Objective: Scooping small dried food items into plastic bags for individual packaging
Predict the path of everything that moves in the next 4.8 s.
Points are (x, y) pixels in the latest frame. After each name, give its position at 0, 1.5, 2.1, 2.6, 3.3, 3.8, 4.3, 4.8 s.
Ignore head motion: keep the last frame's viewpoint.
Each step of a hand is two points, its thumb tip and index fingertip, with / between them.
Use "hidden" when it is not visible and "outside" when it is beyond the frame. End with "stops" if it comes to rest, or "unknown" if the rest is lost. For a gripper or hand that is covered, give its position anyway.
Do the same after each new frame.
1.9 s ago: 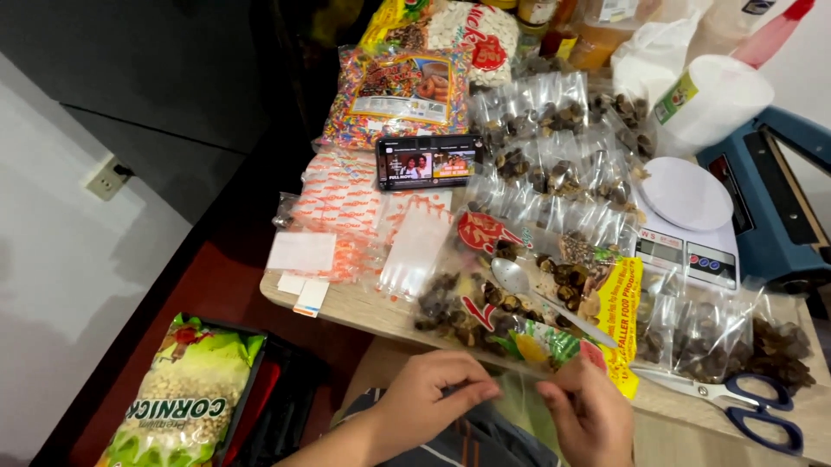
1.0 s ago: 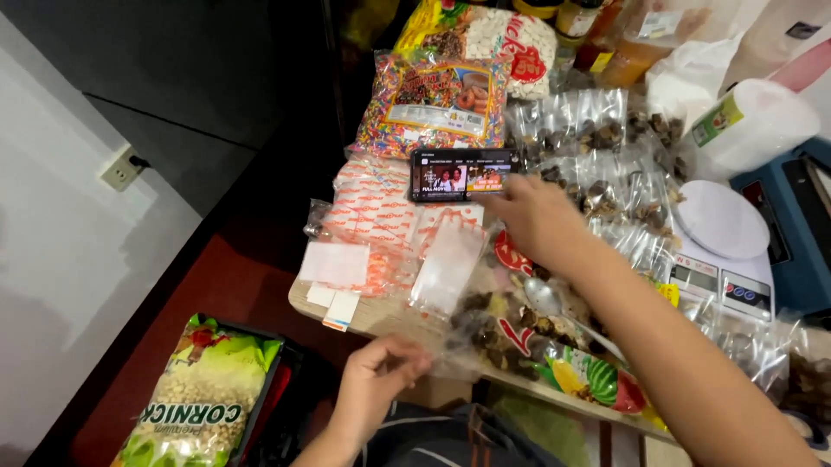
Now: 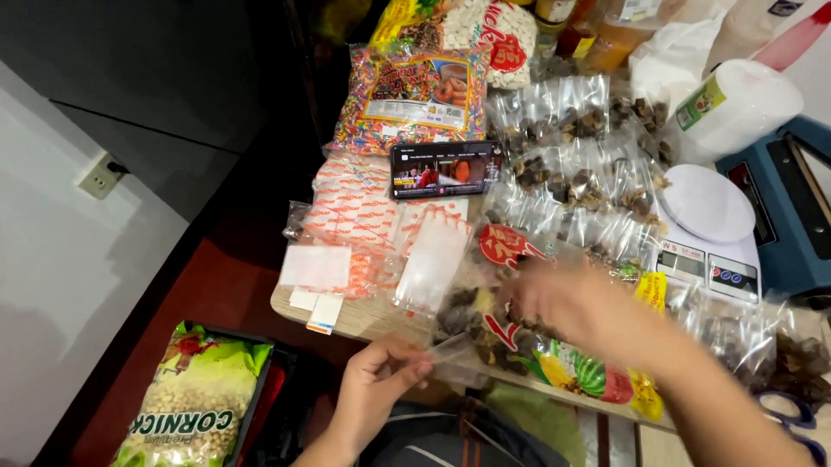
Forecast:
metal spoon: hidden (567, 276) (588, 339) (625, 305) (631, 271) (606, 263) (619, 263) (643, 248)
small clear plastic bag: (451, 359) (521, 406) (527, 386) (505, 290) (525, 277) (538, 271) (556, 289) (552, 298)
left hand: (429, 369)/(421, 364) (493, 401)/(489, 396) (491, 382)/(490, 381) (478, 293)/(473, 293) (503, 281)/(501, 282) (507, 276)/(511, 277) (570, 322)/(579, 294) (536, 254)/(586, 281)
right hand: (526, 295)/(512, 288) (597, 319)/(562, 288) (639, 344)/(607, 331) (693, 309)/(648, 300) (717, 265)/(658, 263) (677, 256)/(637, 250) (727, 280)/(662, 252) (759, 248)/(704, 236)

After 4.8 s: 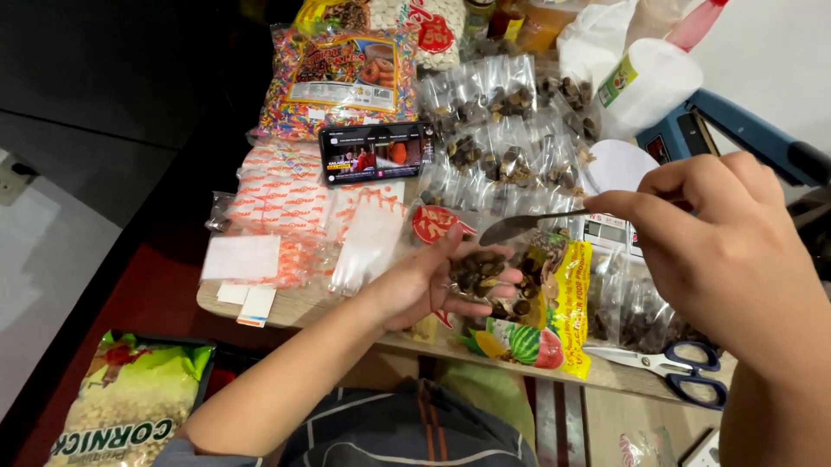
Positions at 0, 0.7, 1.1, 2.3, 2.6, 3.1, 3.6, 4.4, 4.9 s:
metal spoon: (552, 217) (637, 225) (587, 246) (595, 254) (750, 300) (796, 307) (646, 313) (634, 326) (633, 323)
small clear plastic bag: (475, 271) (478, 280) (468, 290) (475, 299) (456, 286) (468, 257) (461, 94) hidden hidden
left hand: (455, 229)/(509, 253) (483, 283)/(502, 273) (475, 299)/(484, 301) (480, 313)/(497, 310) (454, 283)/(474, 274) (479, 258)/(494, 262) (468, 68)/(464, 73) (573, 20)/(559, 43) (541, 55)/(536, 59)
right hand: (642, 207)/(596, 199) (709, 235)/(706, 206) (635, 250)/(639, 226) (628, 254)/(614, 245) (792, 312)/(787, 306) outside (669, 335)/(673, 333) (661, 341)/(669, 337) (657, 337)/(664, 333)

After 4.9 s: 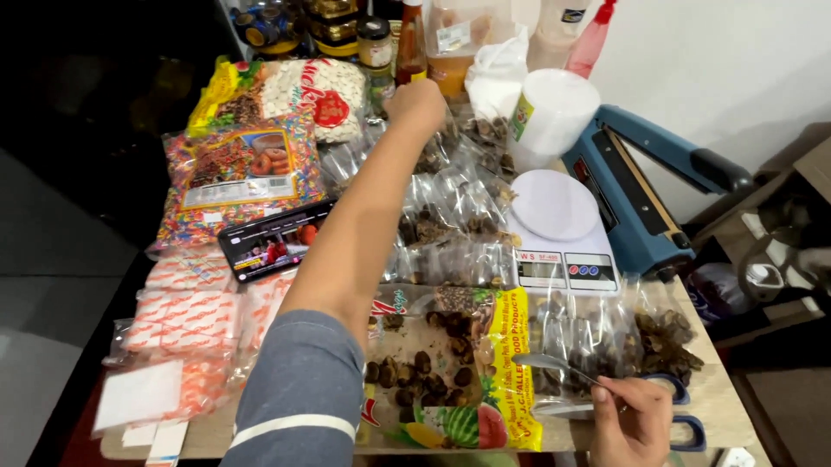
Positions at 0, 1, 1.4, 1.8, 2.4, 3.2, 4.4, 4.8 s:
metal spoon: (571, 371) (566, 340) (566, 343) (569, 342) (564, 346) (555, 353) (562, 356) (564, 348)
left hand: (434, 107)/(433, 109) (275, 267)/(271, 223) (277, 282)/(271, 271) (273, 285)/(269, 266) (242, 266)/(219, 282) (285, 270)/(285, 239) (277, 390)/(290, 351) outside/(278, 434)
right hand: (597, 385)/(604, 378) (597, 365)/(604, 360) (596, 369)/(603, 362) (595, 361)/(604, 360) (592, 370)/(604, 363) (583, 375)/(590, 369) (588, 376)/(596, 372) (598, 376)/(606, 374)

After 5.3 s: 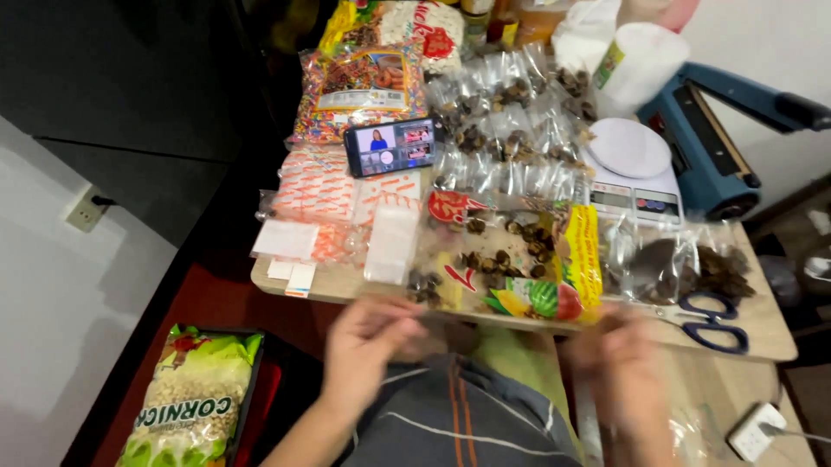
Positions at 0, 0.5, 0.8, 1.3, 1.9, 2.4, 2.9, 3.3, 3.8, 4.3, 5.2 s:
metal spoon: (589, 278) (538, 300) (524, 300) (518, 316) (526, 284) (544, 252) (535, 247) (523, 220) (514, 215) (517, 211) (498, 258)
small clear plastic bag: (435, 335) (493, 344) (490, 345) (485, 351) (486, 323) (453, 302) (448, 299) (435, 288) (425, 288) (431, 320) (435, 306)
left hand: (412, 322)/(405, 319) (479, 337)/(481, 322) (483, 334)/(476, 336) (481, 338)/(469, 338) (467, 316)/(471, 315) (427, 309)/(429, 306) (424, 304)/(427, 299) (420, 298)/(423, 293) (408, 296)/(411, 292) (407, 320)/(409, 315) (409, 301)/(410, 294)
right hand: (611, 341)/(603, 324) (509, 334)/(529, 339) (500, 329)/(523, 343) (494, 332)/(512, 343) (509, 310)/(515, 315) (571, 293)/(557, 254) (575, 300)/(545, 253) (530, 254)/(509, 235) (547, 245)/(522, 238) (533, 208)/(537, 206) (520, 256)/(507, 252)

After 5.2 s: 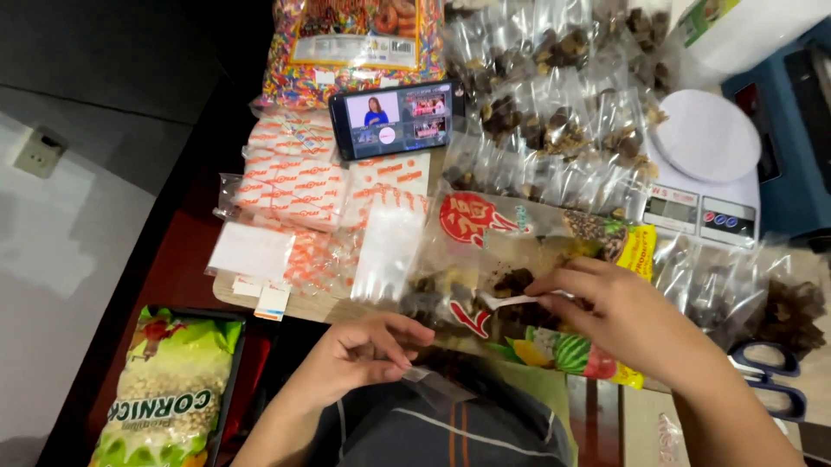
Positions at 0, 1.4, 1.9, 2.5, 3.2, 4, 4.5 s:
metal spoon: (519, 300) (594, 244) (598, 256) (578, 273) (557, 267) (574, 268) outside
small clear plastic bag: (435, 381) (512, 272) (449, 276) (443, 280) (424, 286) (409, 305) (409, 309)
left hand: (403, 369)/(404, 362) (503, 284)/(517, 258) (450, 302)/(459, 255) (438, 302)/(453, 260) (422, 310)/(433, 272) (406, 321)/(417, 285) (396, 327)/(410, 289)
right hand: (548, 304)/(532, 293) (666, 246)/(640, 238) (648, 270)/(636, 263) (620, 276)/(614, 267) (578, 266)/(575, 255) (601, 271)/(593, 265) outside

